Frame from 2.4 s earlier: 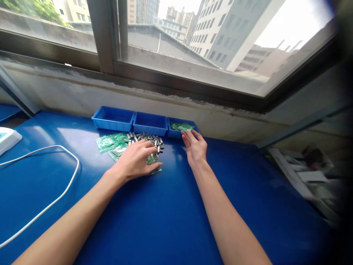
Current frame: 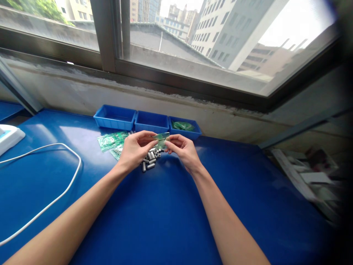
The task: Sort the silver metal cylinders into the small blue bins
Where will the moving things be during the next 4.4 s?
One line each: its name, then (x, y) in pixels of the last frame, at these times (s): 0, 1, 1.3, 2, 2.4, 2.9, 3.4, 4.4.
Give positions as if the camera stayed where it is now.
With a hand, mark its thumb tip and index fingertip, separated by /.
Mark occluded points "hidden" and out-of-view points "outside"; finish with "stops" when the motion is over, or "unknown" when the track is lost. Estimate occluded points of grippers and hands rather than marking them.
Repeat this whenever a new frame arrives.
green circuit board: (162, 140) (184, 125) (184, 125) hidden hidden hidden hidden hidden
green circuit board: (120, 138) (120, 138) (120, 138) (123, 140) (131, 141) (130, 145) (134, 144) (125, 144)
left hand: (162, 142)/(158, 137) (159, 145)/(162, 143) (156, 143)/(159, 141) (133, 145)/(129, 132) (132, 143)/(134, 132) (133, 147)/(135, 136) (128, 148)/(134, 140) (122, 142)/(129, 143)
right hand: (166, 142)/(166, 140) (191, 133)/(194, 127) (187, 134)/(185, 131) (155, 147)/(153, 144) (155, 147)/(152, 145) (155, 147)/(152, 146) stops

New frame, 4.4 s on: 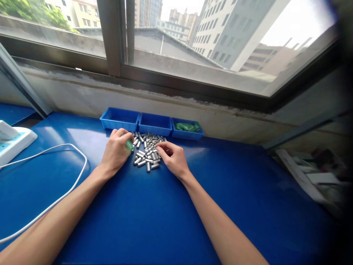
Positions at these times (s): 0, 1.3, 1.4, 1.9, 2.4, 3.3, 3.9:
green circuit board: (130, 145) (167, 139) (167, 140) (185, 129) (188, 127) hidden hidden
green circuit board: hidden hidden (150, 145) (155, 150) (156, 152) (162, 141) (166, 144)
left hand: (127, 143)/(133, 144) (164, 137)/(163, 140) (163, 139)/(161, 139) (161, 149)/(161, 142) (158, 153)/(164, 142) (161, 146)/(162, 146) (164, 140)/(161, 140)
right hand: (158, 148)/(155, 149) (169, 141)/(167, 141) (169, 142)/(168, 140) (185, 131)/(191, 136) (195, 132)/(195, 134) (179, 136)/(177, 140) (170, 142)/(167, 143)

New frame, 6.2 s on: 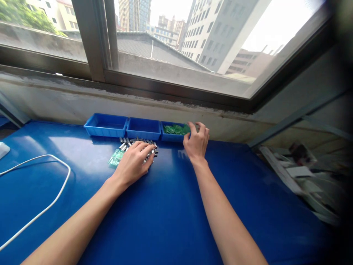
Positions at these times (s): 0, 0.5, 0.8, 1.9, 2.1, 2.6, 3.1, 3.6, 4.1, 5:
green circuit board: (116, 158) (116, 158) (119, 157) (129, 154) (130, 154) (148, 141) (152, 144) (177, 126) (172, 129) (175, 130)
left hand: (153, 154)/(157, 147) (145, 153)/(145, 149) (140, 158)/(142, 150) (128, 158)/(138, 146) (127, 159)/(139, 146) (145, 141)/(144, 132) (147, 143)/(145, 141) (152, 154)/(156, 149) stops
right hand: (190, 133)/(188, 123) (181, 137)/(179, 125) (164, 143)/(158, 139) (155, 151)/(149, 149) (155, 151)/(149, 149) (157, 146)/(152, 141) (156, 144)/(158, 145) (185, 127)/(182, 125) (177, 128)/(173, 127) (183, 133)/(179, 131)

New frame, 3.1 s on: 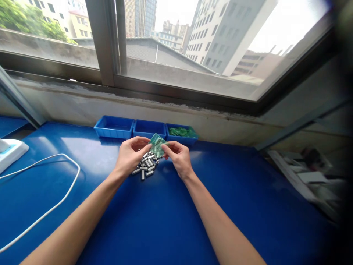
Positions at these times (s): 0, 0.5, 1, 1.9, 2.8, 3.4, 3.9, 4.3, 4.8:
green circuit board: (158, 146) (182, 129) (177, 132) (180, 132) stops
silver metal cylinder: hidden hidden hidden hidden hidden hidden hidden (129, 153) (136, 143)
left hand: (153, 145)/(151, 143) (158, 156)/(162, 150) (157, 156)/(162, 150) (158, 158)/(163, 152) (149, 169)/(151, 145) (129, 151)/(134, 151) (127, 165)/(128, 165) (130, 157)/(130, 157) (137, 145)/(137, 144)
right hand: (162, 146)/(163, 147) (190, 129)/(188, 127) (182, 131)/(178, 130) (188, 135)/(184, 133) (161, 151)/(158, 148) (161, 147)/(159, 148) (154, 152)/(151, 151) (155, 151)/(152, 151) (152, 154)/(148, 149)

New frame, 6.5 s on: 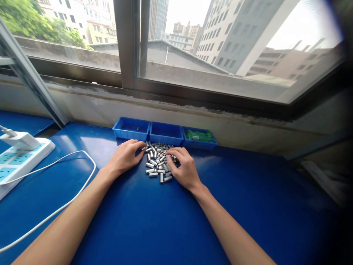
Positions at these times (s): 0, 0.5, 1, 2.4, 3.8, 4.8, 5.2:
silver metal cylinder: (145, 148) (155, 143) (161, 150) hidden hidden hidden hidden
silver metal cylinder: hidden hidden hidden (147, 151) (155, 146) (168, 134) hidden
left hand: (144, 151)/(147, 148) (156, 147)/(154, 143) (162, 148)/(160, 147) (147, 149)/(148, 151) (158, 149)/(156, 143) (146, 162)/(151, 160) (145, 161)/(152, 158)
right hand: (169, 157)/(165, 155) (172, 156)/(167, 153) (164, 155)/(162, 147) (174, 149)/(170, 147) (173, 150)/(168, 148) (170, 134)/(169, 133) (170, 133)/(168, 132)

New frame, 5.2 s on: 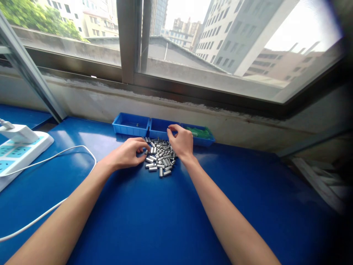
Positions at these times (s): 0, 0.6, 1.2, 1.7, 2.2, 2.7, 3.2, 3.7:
silver metal cylinder: (148, 152) (152, 141) (157, 144) (171, 131) hidden hidden hidden hidden
silver metal cylinder: hidden hidden hidden hidden hidden (172, 157) (169, 149) (167, 149)
left hand: (145, 155)/(152, 153) (154, 145)/(153, 138) (159, 140)/(156, 139) (153, 146)/(153, 143) (158, 157)/(156, 144) (160, 163)/(162, 147) (167, 156)/(169, 149) (166, 153)/(166, 150)
right hand: (169, 129)/(167, 128) (171, 143)/(169, 141) (161, 151)/(159, 144) (174, 133)/(173, 132) (177, 141)/(174, 140) (174, 160)/(174, 160) (172, 150)/(173, 148) (169, 149)/(172, 150)

